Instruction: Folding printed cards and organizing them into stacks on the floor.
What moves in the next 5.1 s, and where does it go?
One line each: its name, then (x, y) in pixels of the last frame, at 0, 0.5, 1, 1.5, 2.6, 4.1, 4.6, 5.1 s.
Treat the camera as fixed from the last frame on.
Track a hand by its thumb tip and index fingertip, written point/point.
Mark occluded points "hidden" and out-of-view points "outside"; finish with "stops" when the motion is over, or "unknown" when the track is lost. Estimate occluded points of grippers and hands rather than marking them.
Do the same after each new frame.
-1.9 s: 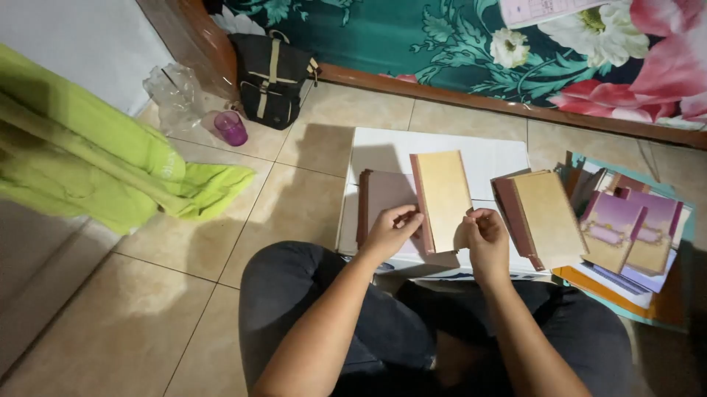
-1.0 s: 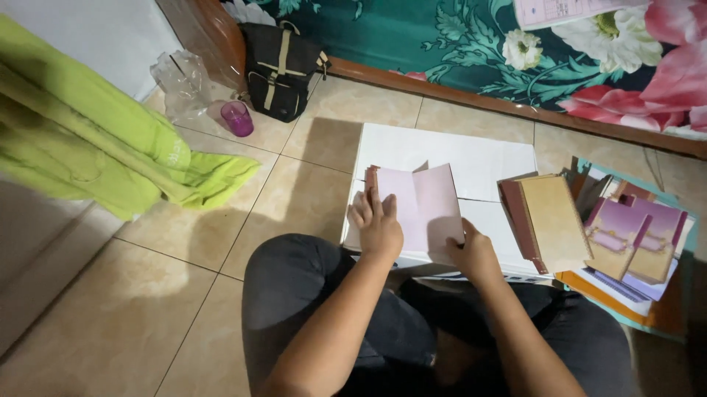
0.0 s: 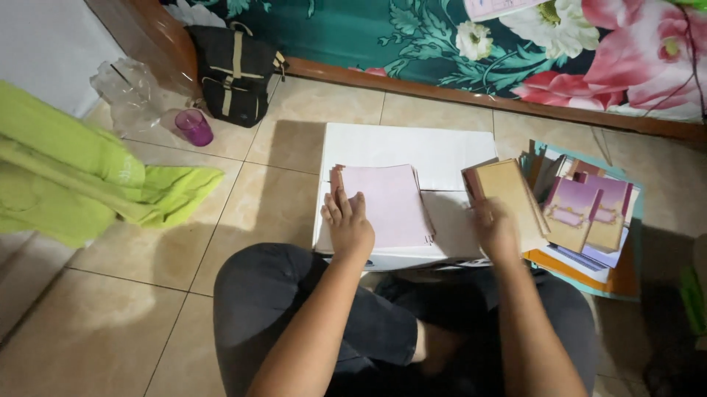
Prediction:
tan and pink folded card: (508, 201) (484, 197) (409, 196) (388, 203) (376, 200) (376, 200) hidden hidden
tan and pink folded card: hidden (521, 200) (521, 200) (521, 200) (521, 200) (401, 215) (374, 215) (391, 206)
left hand: (358, 220)/(359, 196) (357, 220)/(357, 196) (373, 190)/(378, 194) (354, 203)/(351, 201) (349, 209)/(348, 192) (406, 213)/(401, 224) (360, 218)/(349, 181) (362, 218)/(365, 195)
right hand: (473, 207)/(476, 207) (502, 207)/(514, 203) (424, 205)/(428, 198) (421, 217)/(428, 202) (393, 250)/(386, 230) (391, 220)/(409, 213) (423, 224)/(429, 203) (372, 199)/(375, 172)

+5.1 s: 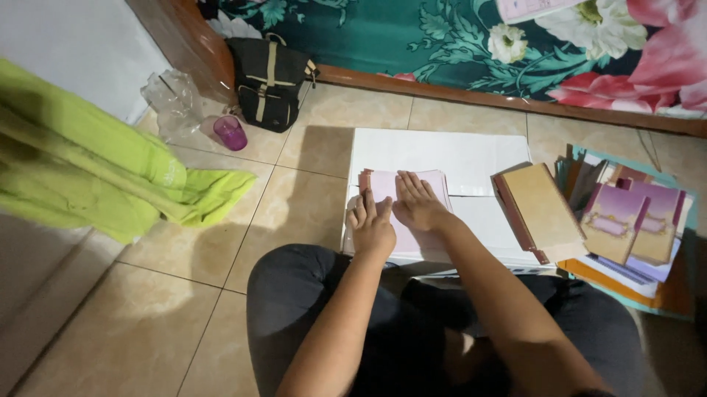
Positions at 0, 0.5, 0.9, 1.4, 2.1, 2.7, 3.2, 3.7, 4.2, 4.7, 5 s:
tan and pink folded card: (541, 212) (541, 212) (533, 200) (446, 204) (406, 218) (411, 209) (411, 209) (411, 209) (411, 209) hidden hidden
tan and pink folded card: hidden hidden hidden (538, 212) (538, 212) (538, 212) (538, 212) (531, 203) (435, 208) (412, 215) (415, 214)
left hand: (385, 223)/(389, 200) (382, 222)/(387, 201) (383, 218)/(387, 202) (439, 215)/(428, 231) (377, 218)/(362, 179) (382, 223)/(383, 203) (385, 222)/(388, 210) (393, 222)/(396, 212) (428, 212)/(426, 226) (378, 219)/(370, 208) (383, 223)/(384, 199)
right hand: (396, 204)/(400, 178) (490, 222)/(496, 201) (529, 221)/(570, 202) (475, 213)/(480, 205) (443, 235)/(455, 214) (400, 211)/(401, 186) (510, 210)/(537, 197) (529, 227)/(565, 204) (458, 220)/(472, 209) (445, 232)/(459, 213) (434, 241)/(430, 223)

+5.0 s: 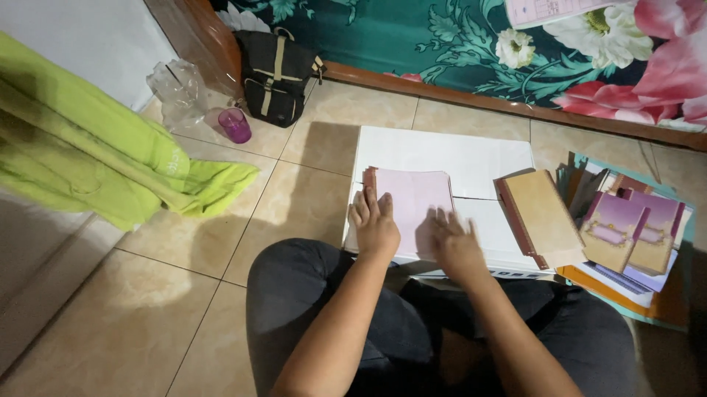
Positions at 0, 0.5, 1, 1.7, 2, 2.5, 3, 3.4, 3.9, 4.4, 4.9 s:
tan and pink folded card: (541, 217) (541, 217) (541, 217) (544, 198) (572, 209) (546, 202) (524, 197) (508, 193) (540, 149) (504, 201) (464, 212)
left hand: (385, 220)/(386, 196) (385, 221)/(387, 196) (383, 221)/(387, 196) (385, 220)/(388, 197) (390, 220)/(388, 205) (393, 221)/(394, 204) (521, 246)/(525, 212) (486, 221)/(474, 183) (473, 217)/(461, 188) (421, 193)/(410, 182) (433, 218)/(416, 191)
right hand: (435, 240)/(431, 222) (403, 216)/(404, 190) (516, 219)/(539, 204) (534, 224)/(553, 214) (586, 219)/(597, 207) (532, 220)/(555, 221) (533, 205)/(534, 208) (479, 189)/(500, 166) (497, 159)/(508, 152) (460, 235)/(466, 208) (447, 238)/(461, 220)

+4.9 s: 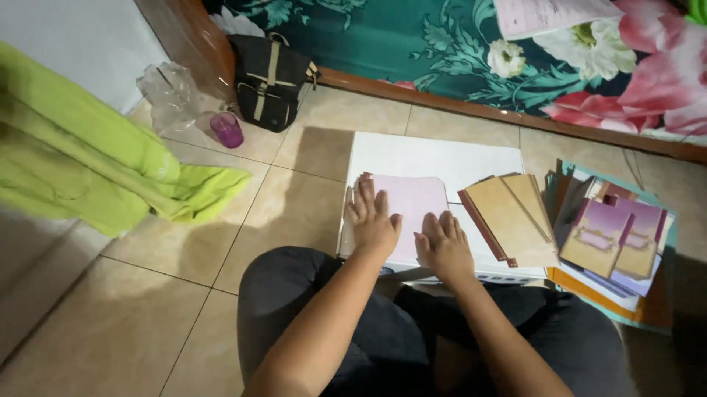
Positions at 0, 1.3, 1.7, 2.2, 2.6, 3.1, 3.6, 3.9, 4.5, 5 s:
tan and pink folded card: (408, 215) (358, 203) (358, 203) (358, 203) hidden hidden hidden hidden hidden hidden
tan and pink folded card: (503, 221) (497, 200) (407, 204) (398, 211) (369, 225) (360, 217) (360, 217) (360, 217) (360, 217) hidden
tan and pink folded card: hidden hidden (482, 208) (482, 208) (482, 208) (482, 208) (482, 208) (472, 205) (409, 195) (388, 203)
left hand: (401, 216)/(382, 191) (385, 217)/(389, 210) (397, 212)/(402, 211) (399, 199)/(400, 215) (348, 217)/(335, 187) (356, 222)/(356, 197) (357, 216)/(356, 197) (372, 218)/(375, 200) (406, 209)/(395, 197) (361, 214)/(358, 210)
right hand: (416, 235)/(430, 215) (529, 211)/(532, 200) (441, 206)/(446, 191) (405, 213)/(421, 215) (419, 229)/(431, 205) (371, 207)/(371, 178) (449, 232)/(455, 226) (472, 219)/(504, 194) (434, 211)/(429, 197) (423, 220)/(429, 207)

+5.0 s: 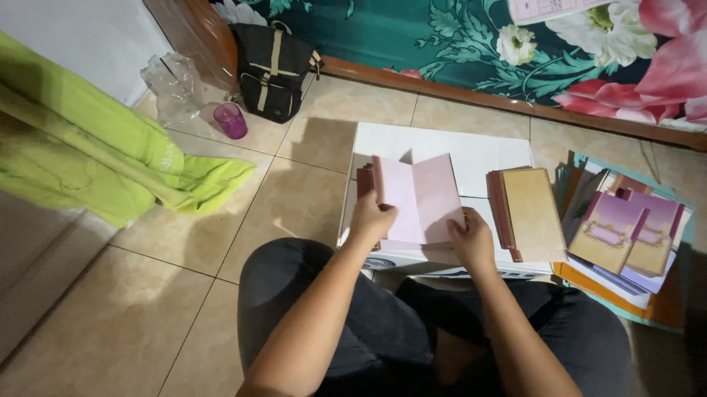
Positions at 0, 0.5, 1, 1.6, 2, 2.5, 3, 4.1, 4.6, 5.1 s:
tan and pink folded card: (530, 214) (530, 214) (530, 214) (530, 204) (503, 192) (427, 193) (424, 197) (424, 197) (424, 197) hidden
tan and pink folded card: hidden hidden hidden hidden hidden (534, 215) (534, 215) (504, 210) (445, 196) (416, 204)
left hand: (388, 209)/(386, 205) (387, 220)/(390, 196) (387, 214)/(386, 190) (382, 218)/(384, 192) (433, 212)/(427, 200) (416, 201)/(413, 200) (390, 210)/(395, 193) (387, 211)/(393, 193) (435, 200)/(432, 201) (383, 204)/(378, 203)
right hand: (449, 223)/(457, 211) (409, 228)/(406, 202) (417, 249)/(410, 230) (511, 223)/(560, 206) (528, 204)/(534, 195) (448, 227)/(447, 205) (430, 235)/(422, 208) (514, 224)/(536, 213) (462, 213)/(478, 201) (450, 227)/(461, 208)

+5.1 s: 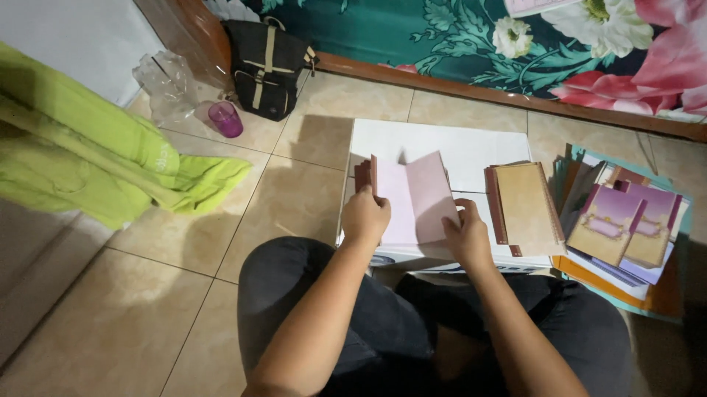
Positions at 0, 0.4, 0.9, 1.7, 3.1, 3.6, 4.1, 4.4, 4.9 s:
tan and pink folded card: (524, 205) (524, 205) (524, 205) (516, 203) (410, 206) (411, 200) stops
tan and pink folded card: hidden hidden hidden hidden (513, 203) (513, 203) (513, 203) (503, 202) (448, 194)
left hand: (379, 200)/(374, 200) (378, 208)/(376, 185) (385, 212)/(373, 183) (403, 213)/(406, 196) (372, 199)/(365, 168) (381, 211)/(380, 187) (380, 209)/(380, 187) (380, 210)/(381, 188) (431, 201)/(427, 196)
right hand: (446, 222)/(457, 203) (422, 233)/(417, 211) (398, 225)/(397, 198) (519, 224)/(546, 210) (445, 227)/(455, 208) (406, 202)/(402, 176) (457, 242)/(461, 227) (496, 225)/(540, 199) (462, 213)/(467, 199)

